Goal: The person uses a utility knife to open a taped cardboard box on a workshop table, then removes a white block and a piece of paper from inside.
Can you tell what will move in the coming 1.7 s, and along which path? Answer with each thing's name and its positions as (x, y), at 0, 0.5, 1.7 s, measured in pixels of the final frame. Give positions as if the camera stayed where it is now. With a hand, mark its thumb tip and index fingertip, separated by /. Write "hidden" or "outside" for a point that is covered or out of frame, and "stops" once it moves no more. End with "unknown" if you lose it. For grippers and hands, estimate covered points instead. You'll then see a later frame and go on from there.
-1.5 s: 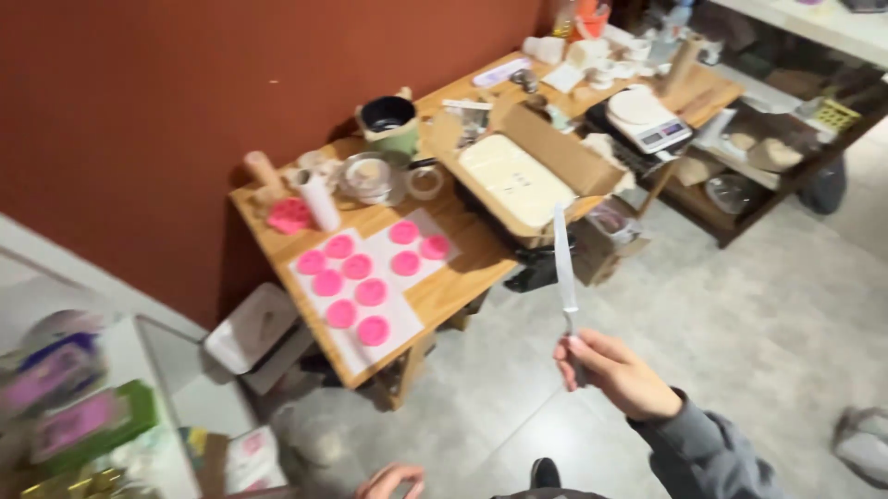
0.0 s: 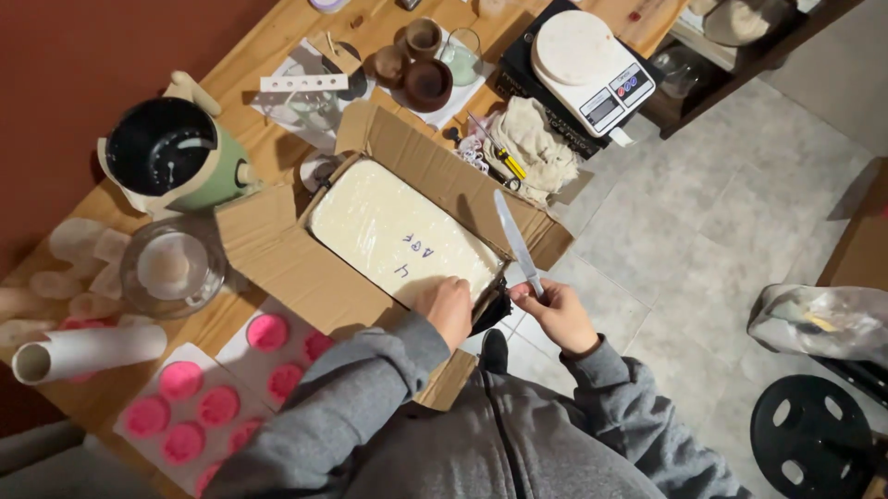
silver knife: (523, 255) (535, 314) (505, 308)
right hand: (508, 294)/(510, 294) (575, 340)/(566, 319) (532, 331)/(533, 328)

